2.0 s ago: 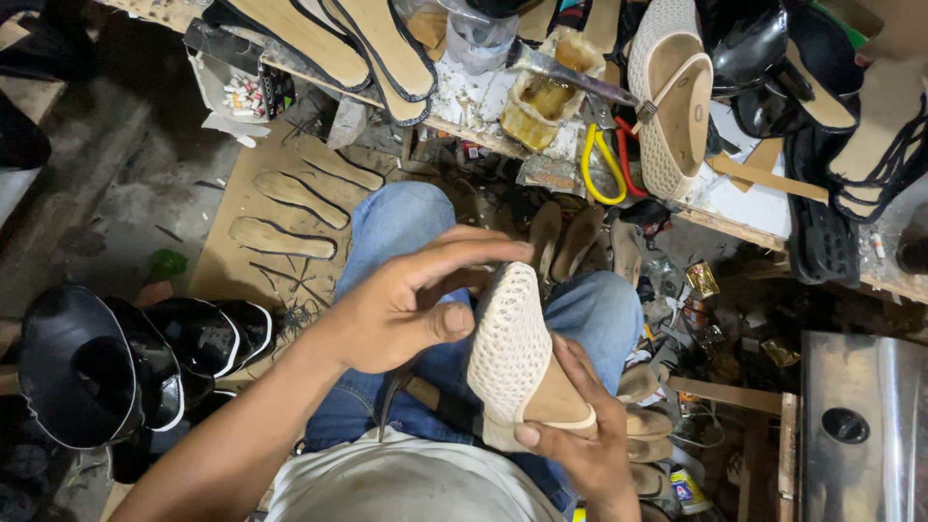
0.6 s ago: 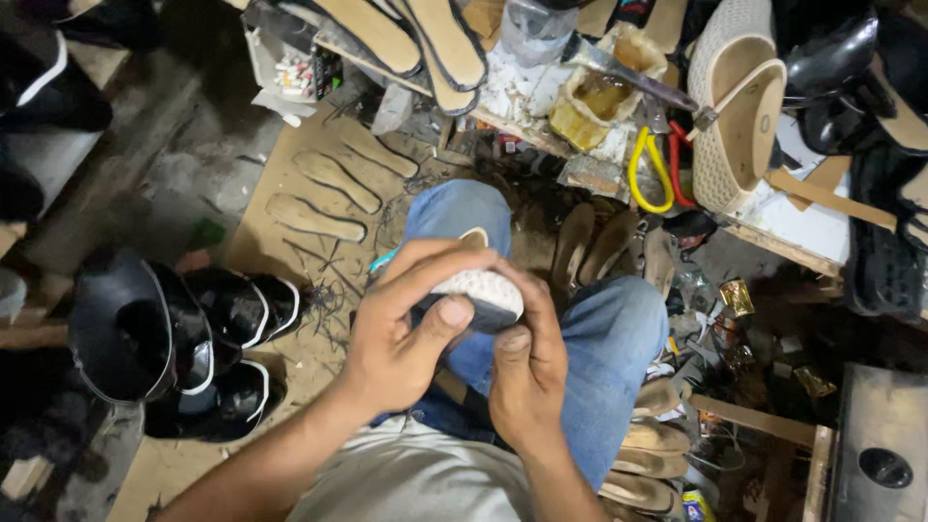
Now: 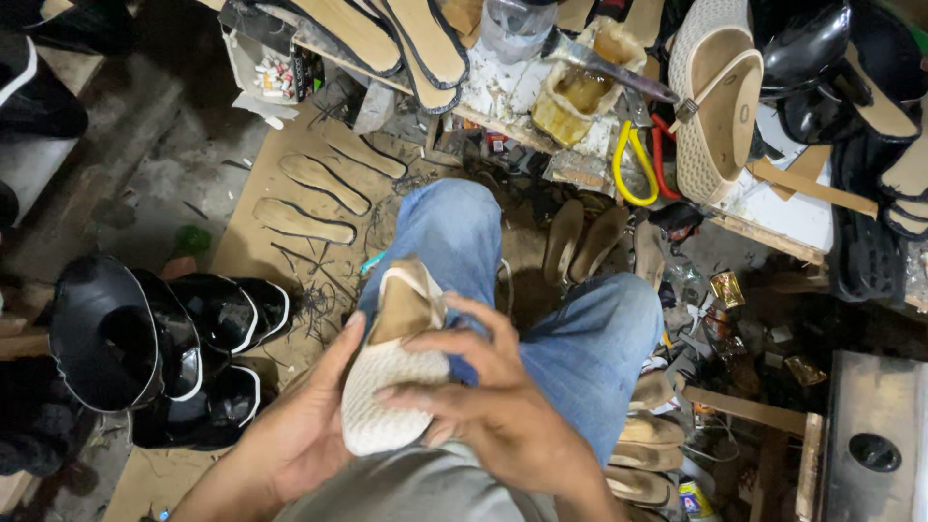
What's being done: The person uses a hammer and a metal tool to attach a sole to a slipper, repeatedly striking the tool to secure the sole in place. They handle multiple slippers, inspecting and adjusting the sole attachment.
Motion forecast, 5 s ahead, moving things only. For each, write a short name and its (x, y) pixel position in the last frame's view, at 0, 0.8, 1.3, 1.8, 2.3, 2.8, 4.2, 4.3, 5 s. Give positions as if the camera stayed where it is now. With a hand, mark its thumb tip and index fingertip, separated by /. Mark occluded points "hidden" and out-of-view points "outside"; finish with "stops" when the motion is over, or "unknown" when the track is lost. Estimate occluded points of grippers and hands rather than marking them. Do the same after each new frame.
cream woven slipper on a last: (396, 362) (421, 162) (428, 102) (411, 84) (439, 77) (446, 100) (374, 76) (365, 69) (429, 94)
cobbler's hammer with black grip: (428, 378) (417, 352) (591, 297) (582, 332) (590, 315) (612, 285) (658, 308) (673, 328) (583, 330)
left hand: (361, 317)/(420, 340) (431, 200)/(459, 185) (410, 117)/(458, 119) (397, 93)/(433, 55) (431, 95)/(471, 77) (432, 110)/(478, 107) (344, 78)/(404, 56) (343, 70)/(407, 52) (434, 110)/(445, 90)
right hand: (428, 429)/(398, 395) (424, 346)/(463, 284) (577, 289)/(563, 294) (558, 311)/(556, 285) (562, 297)/(563, 270) (565, 277)/(566, 246) (654, 263)/(622, 223) (671, 266)/(610, 229) (525, 307)/(525, 277)

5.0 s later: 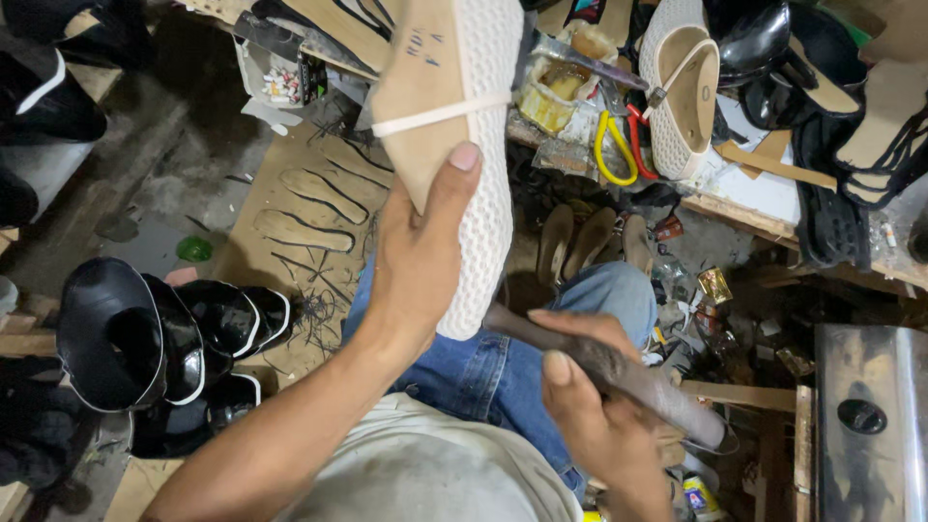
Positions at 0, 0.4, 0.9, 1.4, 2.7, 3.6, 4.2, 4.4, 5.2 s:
cream woven slipper on a last: (452, 145) (448, 186) (463, 254) (484, 235) (416, 396) (422, 314) (391, 284) (459, 313) (485, 317)
cobbler's hammer with black grip: (602, 370) (578, 338) (572, 309) (611, 288) (594, 376) (564, 373) (447, 441) stops
left hand: (464, 162)/(464, 139) (432, 171)/(465, 166) (416, 274)/(464, 297) (541, 274)/(491, 125) (477, 250)/(494, 242) (405, 144)/(437, 152) (280, 157)/(336, 169) (352, 207)/(415, 212) (444, 222)/(460, 177)
right hand: (552, 352)/(547, 320) (597, 326)/(563, 344) (493, 293)/(557, 244) (608, 282)/(595, 231) (606, 348)/(572, 400) (550, 338)/(526, 383) (439, 406)/(488, 320) (440, 415)/(549, 299) (505, 391)/(498, 344)

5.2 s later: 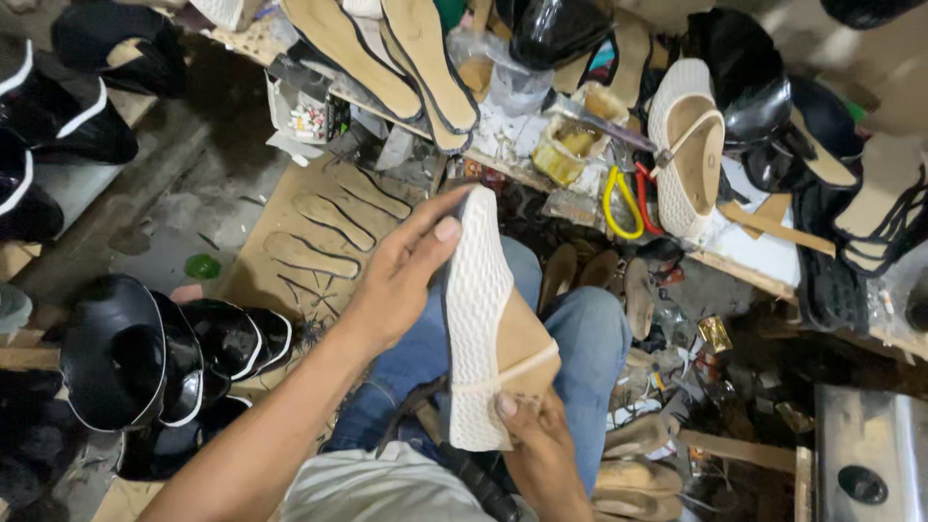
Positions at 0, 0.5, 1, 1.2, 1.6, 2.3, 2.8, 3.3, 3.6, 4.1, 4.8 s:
cream woven slipper on a last: (490, 326) (530, 351) (495, 325) (475, 365) (540, 367) (472, 340) (537, 306) outside outside outside hidden
cream woven slipper on a last: (686, 148) (686, 148) (686, 148) (686, 148) (686, 148) (686, 148) (686, 148) (686, 148) (686, 148) (686, 148) (711, 155)
left hand: (456, 229)/(474, 191) (476, 314)/(525, 257) (459, 268)/(473, 256) (459, 314)/(475, 316) (473, 359)/(497, 329) (445, 377)/(450, 333) (494, 380)/(490, 287) outside outside outside (400, 243)/(405, 219)
right hand: (506, 404)/(502, 359) (527, 424)/(580, 381) (544, 412)/(561, 345) (582, 351)/(598, 299) (696, 335)/(653, 301) (589, 305)/(569, 282) (626, 316)/(589, 278) (795, 122)/(760, 32) outside unknown

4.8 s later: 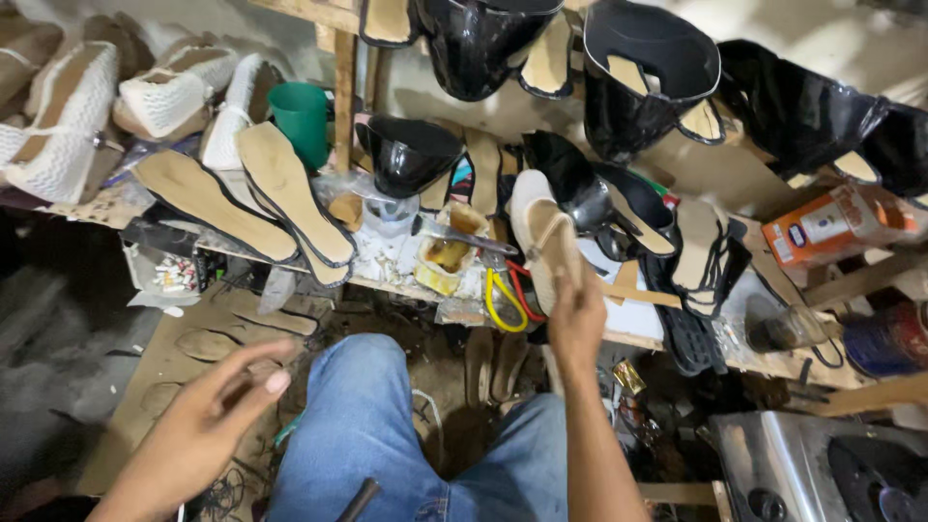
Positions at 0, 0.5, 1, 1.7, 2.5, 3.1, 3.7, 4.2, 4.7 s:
cream woven slipper on a last: (545, 239) (580, 288) (443, 477) (325, 488) outside outside outside outside outside
cobbler's hammer with black grip: (360, 503) (360, 503) (360, 503) (425, 495) (478, 489) outside (440, 472) (446, 477) (427, 487)
left hand: (282, 372)/(287, 343) (336, 377)/(342, 352) (426, 465)/(450, 427) (319, 377)/(350, 338) (348, 483)/(348, 396) (319, 500)/(354, 448) (331, 494)/(345, 443) (326, 484)/(336, 444) (322, 487)/(339, 448)
right hand: (563, 270)/(578, 253) (654, 331)/(621, 305) (537, 341)/(494, 335) outside/(391, 457) (490, 456)/(492, 424) (455, 503)/(435, 491) (418, 483)/(411, 478) (419, 484)/(415, 481) (434, 449)/(424, 454)

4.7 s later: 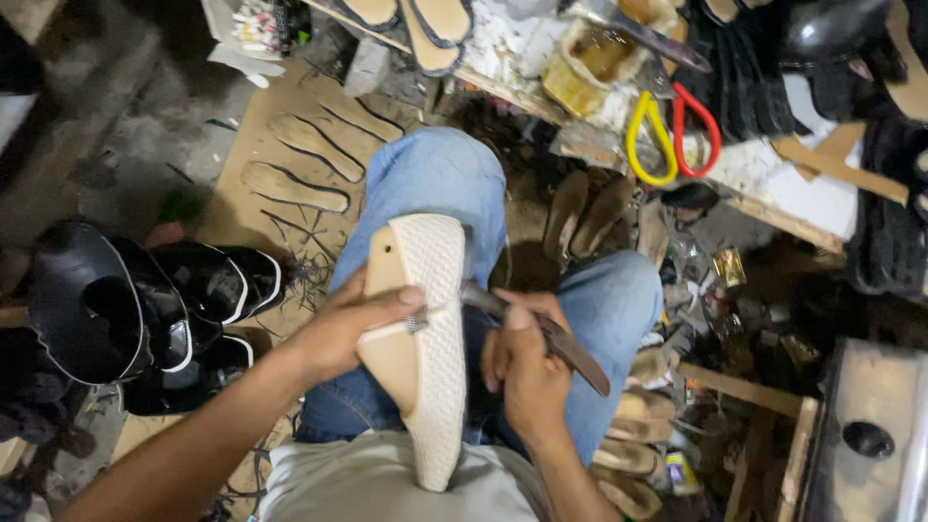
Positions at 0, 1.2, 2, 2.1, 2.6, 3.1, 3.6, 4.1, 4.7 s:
cream woven slipper on a last: (420, 341) (410, 299) (627, 309) (591, 316) (581, 253) (527, 302) (522, 310) (498, 293) (458, 259)
cobbler's hammer with black grip: (534, 336) (608, 388) hidden hidden hidden (417, 369) stops
left hand: (410, 298)/(427, 264) (394, 308)/(414, 131) (394, 276)/(520, 267) (475, 340)/(527, 284) (498, 339)/(522, 236) (466, 213)/(488, 104) (486, 198)/(526, 141) (478, 172)/(527, 145) (454, 284)/(474, 243)
right hand: (535, 294)/(519, 295) (560, 367)/(533, 336) (737, 360)/(696, 253) (709, 311)/(657, 233) (605, 332)/(608, 265) (569, 367)/(571, 286) (561, 370)/(556, 302) (560, 355)/(565, 276) (514, 296)/(495, 235)

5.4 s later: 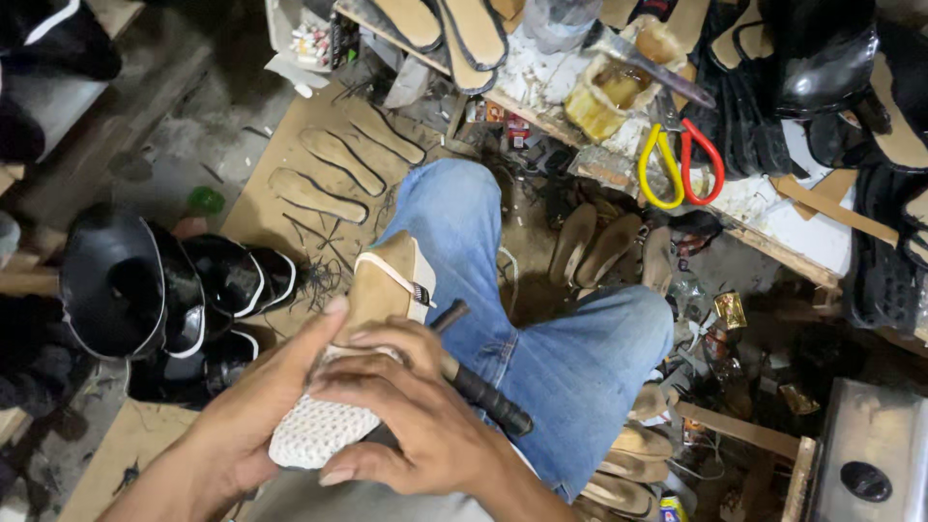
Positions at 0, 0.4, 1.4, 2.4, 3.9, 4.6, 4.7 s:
cream woven slipper on a last: (355, 362) (343, 372) (437, 209) (465, 202) (430, 169) (465, 177) (507, 187)
cobbler's hammer with black grip: (471, 380) (437, 385) (564, 421) (575, 369) (557, 417) (722, 442) (597, 416)
left hand: (339, 318)/(379, 339) (364, 379)/(371, 343) (477, 238)/(421, 194) (484, 247)/(450, 205) (451, 180)/(387, 118) (487, 225)/(448, 133) (509, 239)/(460, 138)
right hand: (344, 470)/(343, 383) (387, 409)/(404, 351) (543, 380)/(541, 367) (519, 376)/(526, 354) (618, 391)/(575, 341) (700, 391)/(649, 336) (632, 393)/(599, 342)

